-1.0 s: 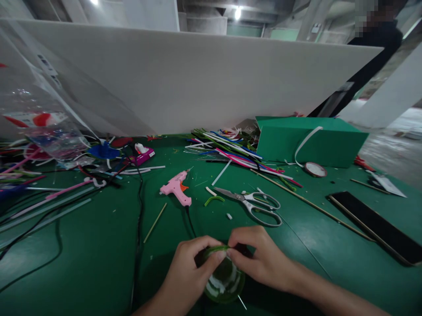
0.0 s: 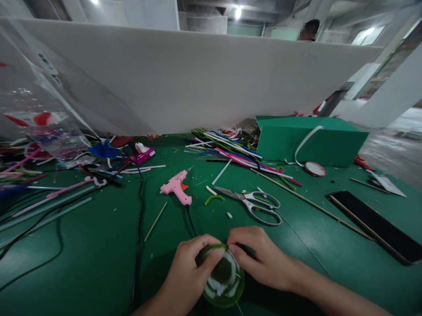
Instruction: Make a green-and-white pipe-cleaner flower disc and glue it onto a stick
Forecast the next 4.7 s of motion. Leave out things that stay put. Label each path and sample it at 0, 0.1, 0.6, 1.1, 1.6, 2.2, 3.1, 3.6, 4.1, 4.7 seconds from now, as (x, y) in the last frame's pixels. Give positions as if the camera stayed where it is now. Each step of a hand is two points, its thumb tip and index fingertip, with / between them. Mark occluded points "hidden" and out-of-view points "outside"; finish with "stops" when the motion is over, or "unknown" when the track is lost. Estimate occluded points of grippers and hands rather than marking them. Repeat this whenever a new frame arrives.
green-and-white pipe-cleaner disc: (222, 276) (222, 276) (222, 276) (223, 276) (224, 283) stops
right hand: (231, 247)/(234, 260) (231, 247)/(234, 260) (231, 248)/(235, 260) (231, 248)/(229, 254) (229, 256)/(229, 260) (228, 257)/(232, 262) (229, 253)/(231, 259) (228, 254)/(231, 260) (229, 256)/(230, 261) (225, 258)/(231, 261)

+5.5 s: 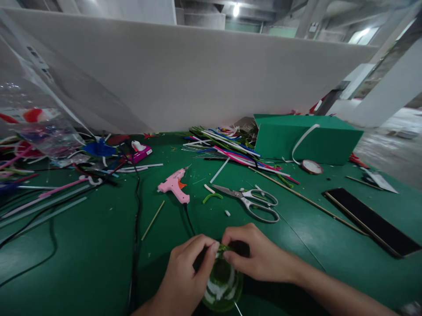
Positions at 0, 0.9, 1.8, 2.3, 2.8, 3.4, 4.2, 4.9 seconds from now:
green-and-white pipe-cleaner disc: (222, 278) (222, 279) (221, 277) (221, 269) (219, 270) (215, 262) (222, 259) (221, 258)
left hand: (214, 246)/(218, 258) (215, 246)/(218, 259) (214, 243)/(217, 256) (219, 243)/(221, 246) (218, 243)/(219, 250) (214, 238)/(212, 244) (217, 238)/(217, 246) (216, 240)/(221, 236)
right hand: (227, 255)/(229, 259) (224, 256)/(233, 259) (222, 253)/(228, 256) (227, 249)/(228, 250) (226, 250)/(228, 253) (226, 233)/(226, 249) (227, 242)/(225, 244) (225, 242)/(228, 245)

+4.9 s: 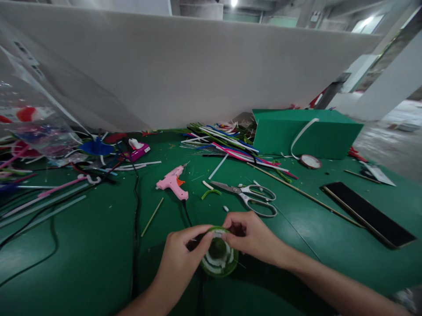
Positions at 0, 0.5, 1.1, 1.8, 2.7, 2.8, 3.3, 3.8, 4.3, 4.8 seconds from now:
green-and-white pipe-cleaner disc: (218, 252) (220, 250) (216, 242) (219, 243) (225, 239) (218, 233) (217, 227) (221, 230) (224, 255) (218, 227)
left hand: (214, 235)/(219, 231) (214, 233)/(220, 223) (207, 227)/(213, 223) (203, 218)/(213, 218) (213, 236)/(212, 239) (210, 229)/(208, 234) (203, 220)/(212, 220) (212, 226)/(219, 230) (215, 238)/(217, 243) (211, 224)/(212, 230)
right hand: (222, 237)/(225, 239) (221, 235)/(225, 237) (224, 222)/(225, 233) (224, 229)/(229, 237) (224, 233)/(221, 238) (233, 207)/(226, 222) (229, 226)/(229, 228) (232, 213)/(234, 224) (230, 227)/(230, 233) (231, 218)/(232, 217)

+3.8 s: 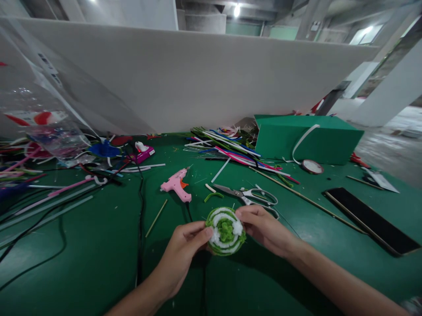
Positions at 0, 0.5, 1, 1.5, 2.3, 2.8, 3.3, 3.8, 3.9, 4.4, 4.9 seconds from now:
green-and-white pipe-cleaner disc: (225, 232) (228, 256) (222, 229) (220, 227) (221, 233) (222, 224) (220, 219) (226, 216) (225, 213) (228, 228) (230, 224)
left hand: (216, 227)/(223, 232) (219, 239)/(221, 244) (214, 226)/(216, 231) (215, 225)/(220, 220) (217, 233)/(216, 243) (213, 222)/(220, 231) (213, 221)/(219, 220) (200, 216)/(211, 215) (205, 222)/(212, 216) (215, 225)/(217, 231) (215, 224)/(218, 227)
right hand: (235, 215)/(237, 226) (233, 229)/(233, 235) (234, 220)/(235, 220) (233, 217)/(234, 218) (233, 232)/(238, 235) (232, 222)/(235, 225) (232, 218)/(228, 220) (234, 217)/(230, 212) (234, 217)/(230, 211) (239, 221)/(235, 215) (235, 217)/(232, 218)

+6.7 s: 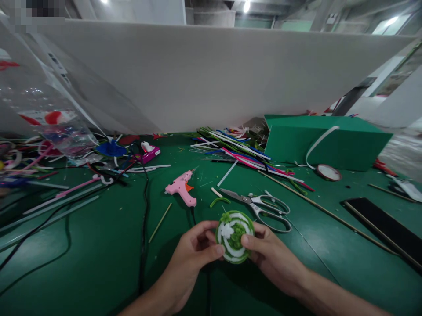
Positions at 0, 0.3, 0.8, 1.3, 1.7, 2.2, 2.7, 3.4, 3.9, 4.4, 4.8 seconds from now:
green-and-white pipe-cleaner disc: (235, 237) (233, 236) (224, 231) (223, 232) (228, 245) (227, 247) (217, 241) (211, 236) (204, 233) (209, 238) (210, 239)
grey-handled scissors: (255, 204) (255, 204) (255, 204) (255, 204) (255, 204) (255, 204) (255, 204) (272, 192) (258, 226) (250, 238) (249, 239)
left hand: (226, 246)/(221, 225) (224, 241)/(223, 226) (219, 232)/(223, 224) (213, 228)/(220, 225) (220, 237)/(220, 251) (227, 247)/(229, 243) (217, 240)/(215, 226) (215, 237)/(211, 222) (205, 230)/(203, 222) (210, 236)/(207, 228) (211, 237)/(207, 229)
right hand: (240, 240)/(232, 227) (241, 231)/(232, 227) (240, 229)/(240, 242) (238, 240)/(237, 241) (239, 252)/(228, 243) (237, 258)/(234, 255) (264, 210)/(267, 205) (268, 208)/(270, 199) (285, 253)/(248, 226) (278, 275)/(249, 250) (275, 276)/(241, 244)

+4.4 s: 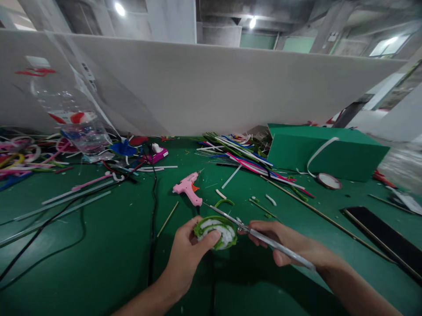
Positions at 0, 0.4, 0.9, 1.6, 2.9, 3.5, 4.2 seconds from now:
green-and-white pipe-cleaner disc: (216, 233) (217, 233) (217, 234) (217, 233) (232, 235) (232, 238) (230, 238)
grey-handled scissors: (254, 233) (253, 234) (253, 234) (254, 235) (268, 205) (302, 204) (351, 203)
left hand: (218, 230)/(214, 223) (218, 231)/(214, 225) (218, 231)/(215, 224) (219, 229)/(215, 224) (231, 242)/(229, 232) (229, 237)/(228, 231) (228, 244)/(224, 232)
right hand: (280, 262)/(252, 245) (277, 263)/(245, 240) (276, 264)/(247, 242) (254, 255)/(251, 251) (250, 230)/(254, 219) unknown

